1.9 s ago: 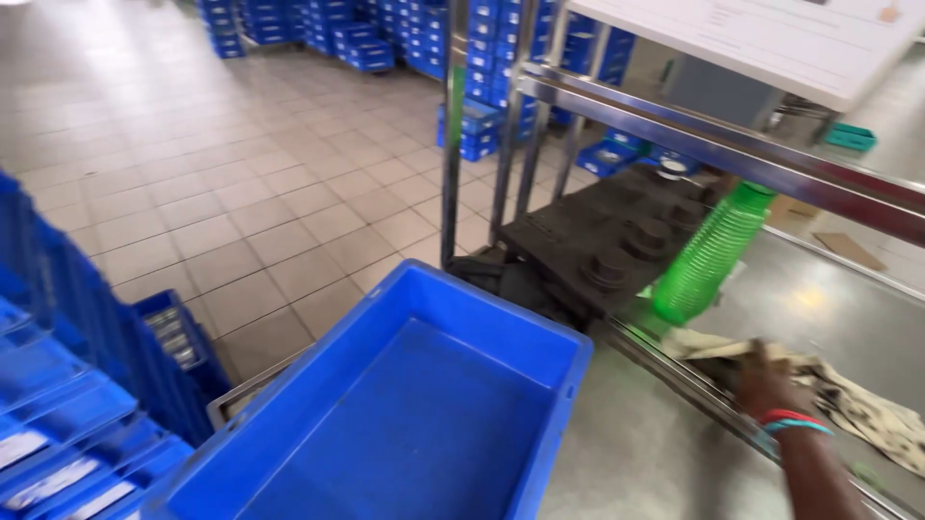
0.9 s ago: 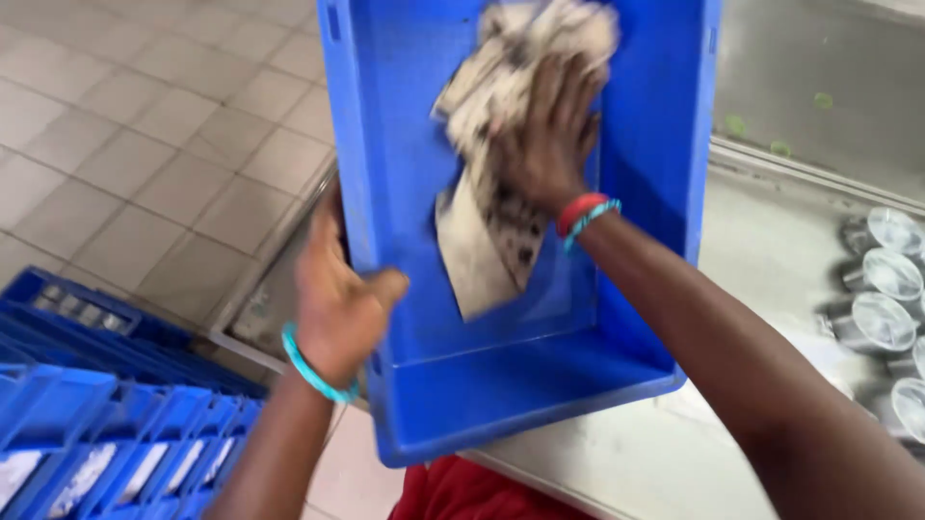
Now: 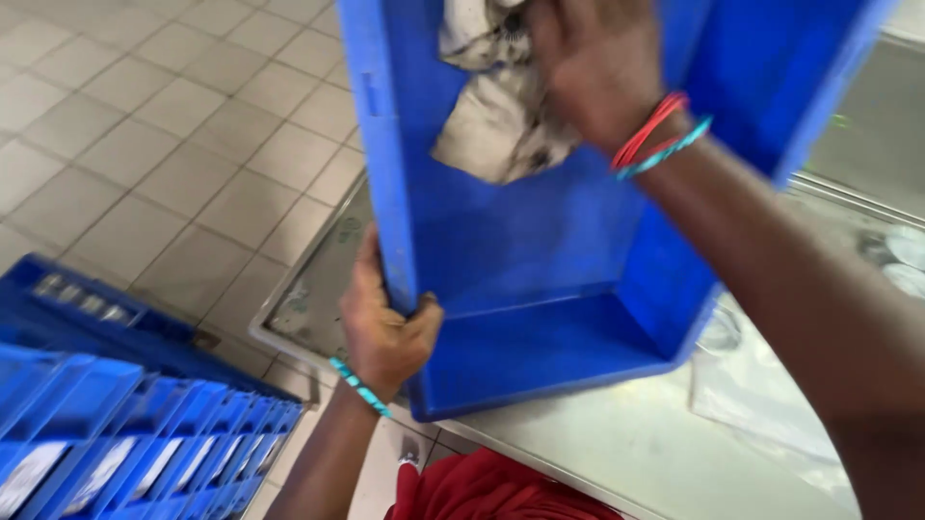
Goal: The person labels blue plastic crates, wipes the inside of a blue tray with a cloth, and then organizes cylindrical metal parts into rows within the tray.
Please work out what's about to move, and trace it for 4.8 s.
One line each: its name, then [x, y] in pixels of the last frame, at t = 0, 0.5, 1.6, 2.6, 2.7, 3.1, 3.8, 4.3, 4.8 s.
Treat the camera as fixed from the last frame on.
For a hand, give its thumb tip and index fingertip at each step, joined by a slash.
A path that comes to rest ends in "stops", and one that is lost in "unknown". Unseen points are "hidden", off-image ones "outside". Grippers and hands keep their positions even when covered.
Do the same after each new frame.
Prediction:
blue plastic tray: [556, 144] [562, 145] [445, 147] [368, 240] [349, 232] [317, 271] [408, 265] [528, 216] [528, 216]
cream spotted cloth: [499, 94] [552, 287] [427, 423] [750, 176] stops
black cloth: [481, 89] [481, 89] [481, 89] [481, 89] [481, 89] [481, 89] [672, 180] [769, 147] [704, 242]
left hand: [429, 293]/[377, 224] [417, 306]/[363, 237] [387, 268]/[340, 189] [316, 227]/[292, 184] [286, 216]/[269, 174] [249, 221]/[237, 181] [348, 213]/[325, 157] [792, 136]/[846, 136] [770, 130]/[742, 132]
right hand: [541, 58]/[528, 24] [551, 321]/[546, 291] [495, 441]/[480, 412] [820, 241]/[826, 199] [796, 258]/[789, 227] [587, 164]/[581, 128] [733, 153]/[717, 142] [858, 137]/[827, 113] [723, 238]/[715, 228]

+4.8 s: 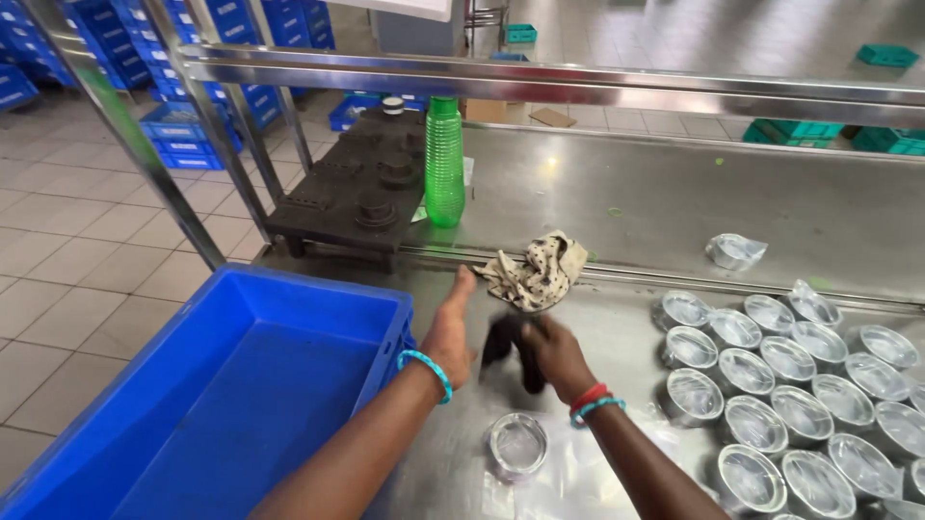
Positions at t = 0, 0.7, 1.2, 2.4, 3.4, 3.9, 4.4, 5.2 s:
black cloth: [512, 347] [398, 253] hidden hidden hidden hidden hidden hidden
left hand: [461, 270]/[476, 265] [410, 273]/[410, 250] [386, 357]/[395, 312] outside outside outside outside outside/[359, 461]
right hand: [517, 341]/[517, 332] [678, 367]/[628, 346] outside outside outside outside outside/[803, 512] outside/[366, 480]

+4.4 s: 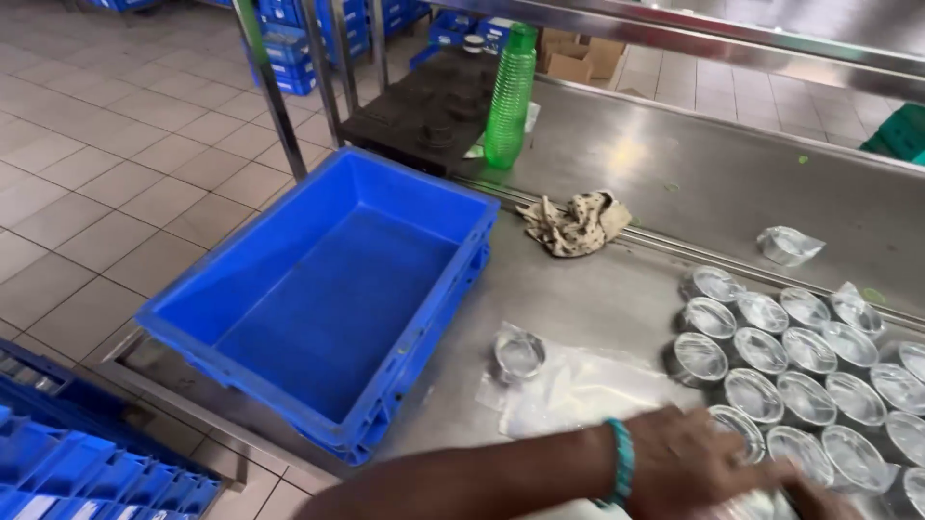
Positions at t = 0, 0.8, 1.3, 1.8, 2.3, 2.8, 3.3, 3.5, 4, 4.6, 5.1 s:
stack of wrapped metal rings: [754, 506] [361, 346] [370, 376] hidden hidden hidden hidden hidden hidden [399, 386] [399, 386]
stack of wrapped metal rings: hidden hidden hidden hidden outside [888, 493] outside outside outside outside [420, 273]
left hand: [721, 509]/[776, 466] [343, 387]/[375, 290] [353, 383]/[391, 332] [457, 357]/[481, 285] [761, 517]/[782, 435] [793, 451]/[811, 395] [795, 461]/[808, 412] [795, 488]/[816, 444] outside/[857, 511] outside/[884, 502] [409, 319]/[428, 226]
right hand: [722, 519]/[754, 433] [371, 383]/[377, 300] [393, 377]/[378, 349] [787, 468]/[813, 432] outside/[883, 491] outside/[881, 472] outside outside outside outside [433, 342]/[441, 249]

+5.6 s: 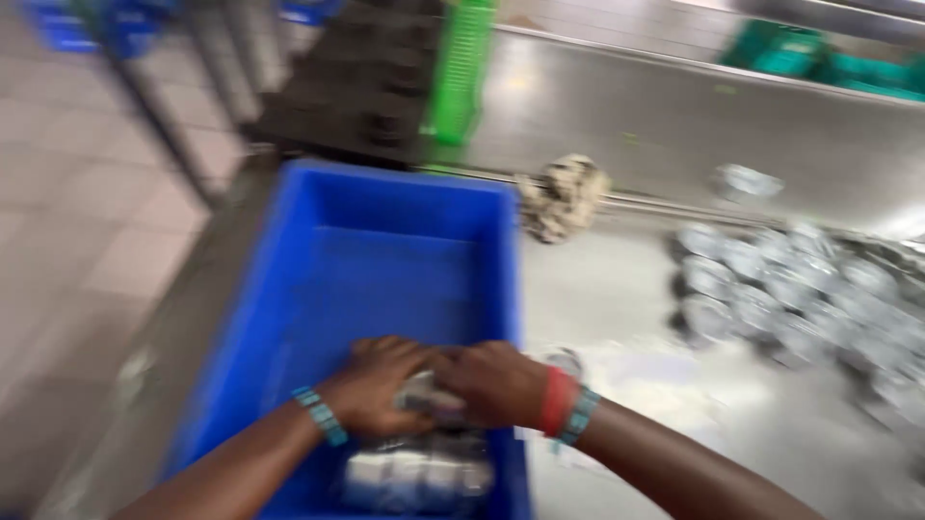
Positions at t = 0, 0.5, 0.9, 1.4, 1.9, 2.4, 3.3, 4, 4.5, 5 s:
stack of wrapped metal rings: hidden hidden [756, 417] [860, 490] outside [884, 482] [596, 349] [447, 335] stops
stack of wrapped metal rings: hidden hidden hidden hidden hidden hidden hidden hidden [880, 413] [825, 381]
left hand: [423, 434]/[440, 366] [498, 383]/[515, 285] [720, 395]/[745, 335] [773, 399]/[816, 370] [866, 479]/[892, 437] [858, 493]/[846, 438] [560, 398]/[615, 277] [449, 330]/[456, 248] [736, 358]/[722, 297] [793, 338]/[782, 290]
right hand: [448, 411]/[444, 368] [746, 332]/[765, 312] [785, 404]/[785, 386] [852, 513]/[847, 462] outside/[890, 513] [900, 517]/[921, 471] [607, 390]/[623, 289] [684, 309]/[681, 270] [866, 413]/[885, 395] [853, 410]/[853, 374]

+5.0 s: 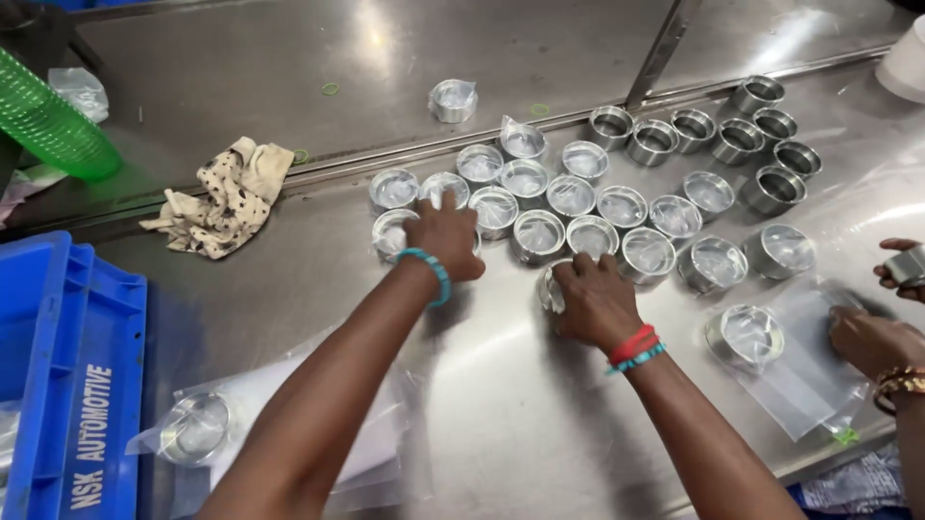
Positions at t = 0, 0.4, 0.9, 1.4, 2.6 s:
stack of wrapped metal rings: [555, 289] [563, 300] [545, 372] [565, 421] [67, 379]
left hand: [478, 266]/[462, 214] [476, 301]/[472, 258] [524, 379]/[511, 319] [507, 462]/[523, 393] [87, 364]/[82, 297]
right hand: [565, 317]/[563, 277] [575, 322]/[558, 270] [553, 415]/[557, 345] [527, 450]/[535, 363] [284, 318]/[279, 269]

